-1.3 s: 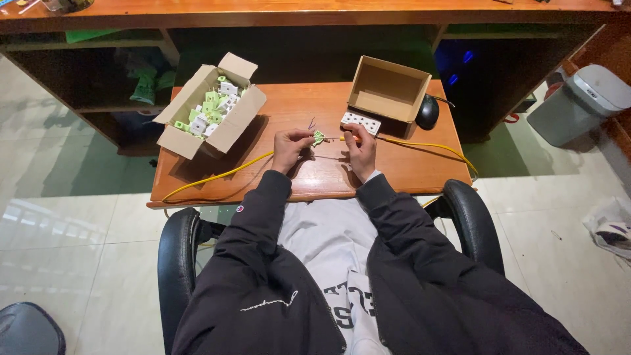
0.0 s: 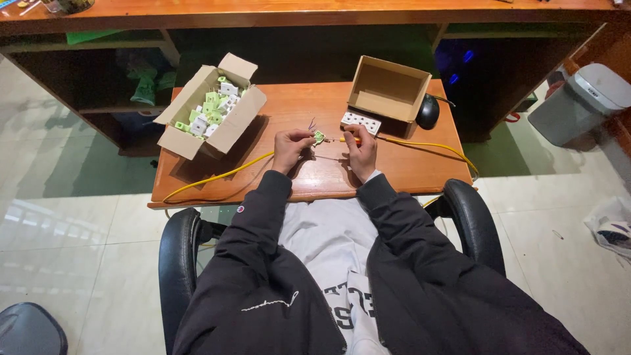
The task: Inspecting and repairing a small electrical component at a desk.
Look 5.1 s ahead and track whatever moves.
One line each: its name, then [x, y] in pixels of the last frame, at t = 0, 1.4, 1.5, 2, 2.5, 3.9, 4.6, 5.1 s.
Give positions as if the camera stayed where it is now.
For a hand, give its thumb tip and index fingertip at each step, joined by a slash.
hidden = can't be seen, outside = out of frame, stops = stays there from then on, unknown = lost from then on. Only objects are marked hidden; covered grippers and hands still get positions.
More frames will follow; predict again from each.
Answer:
left hand: [318, 139]/[314, 130] [320, 140]/[316, 131] [314, 137]/[311, 128] [327, 143]/[325, 133] [323, 139]/[324, 134] [313, 128]/[312, 119] [318, 136]/[321, 128] [316, 136]/[319, 128]

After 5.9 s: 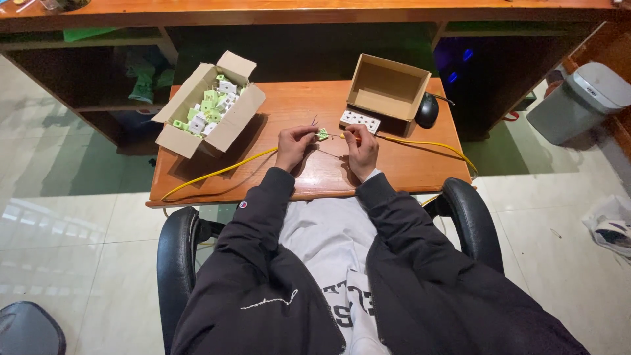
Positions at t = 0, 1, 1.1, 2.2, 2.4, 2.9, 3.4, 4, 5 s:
thin yellow-handled screwdriver: [341, 137] [341, 137] [342, 136] [341, 137] [342, 138] [342, 138] [343, 137] [338, 130] [330, 130]
right hand: [344, 128]/[347, 126] [342, 131]/[345, 128] [342, 132]/[343, 127] [342, 131]/[346, 131] [342, 132]/[346, 129] [341, 132]/[344, 130] [339, 134]/[343, 130] [345, 129]/[347, 126] [330, 129]/[329, 120]

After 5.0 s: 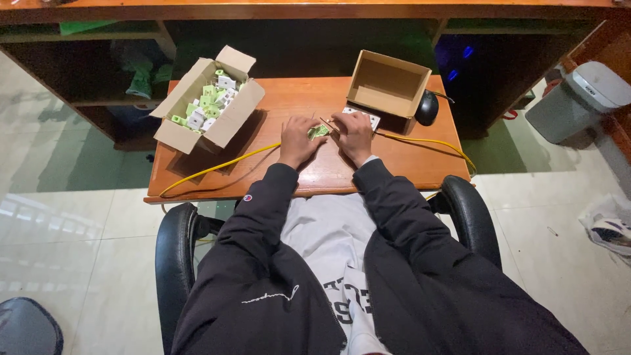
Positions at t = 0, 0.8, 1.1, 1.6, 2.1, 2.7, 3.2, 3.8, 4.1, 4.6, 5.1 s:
left hand: [326, 138]/[321, 123] [316, 139]/[315, 121] [300, 137]/[298, 124] [295, 142]/[288, 137] [310, 132]/[309, 133] [311, 133]/[306, 123] [307, 134]/[304, 122] [317, 138]/[318, 125] [318, 138]/[320, 126] [316, 138]/[317, 126] [316, 134]/[312, 125]
right hand: [331, 125]/[330, 116] [325, 131]/[324, 130] [327, 130]/[324, 130] [325, 132]/[325, 130] [319, 136]/[315, 126] [326, 129]/[328, 125] [324, 136]/[325, 133] [331, 129]/[326, 127] [335, 127]/[329, 124] [331, 138]/[330, 136] [330, 135]/[333, 136]

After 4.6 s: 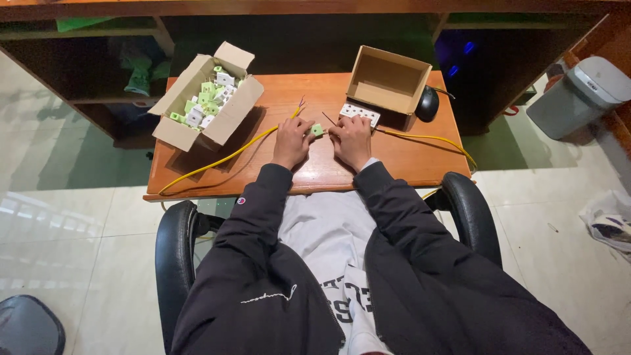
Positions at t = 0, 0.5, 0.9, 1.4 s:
right hand: [330, 135]/[330, 133] [329, 132]/[332, 134] [321, 129]/[321, 131] [321, 127]/[323, 122]

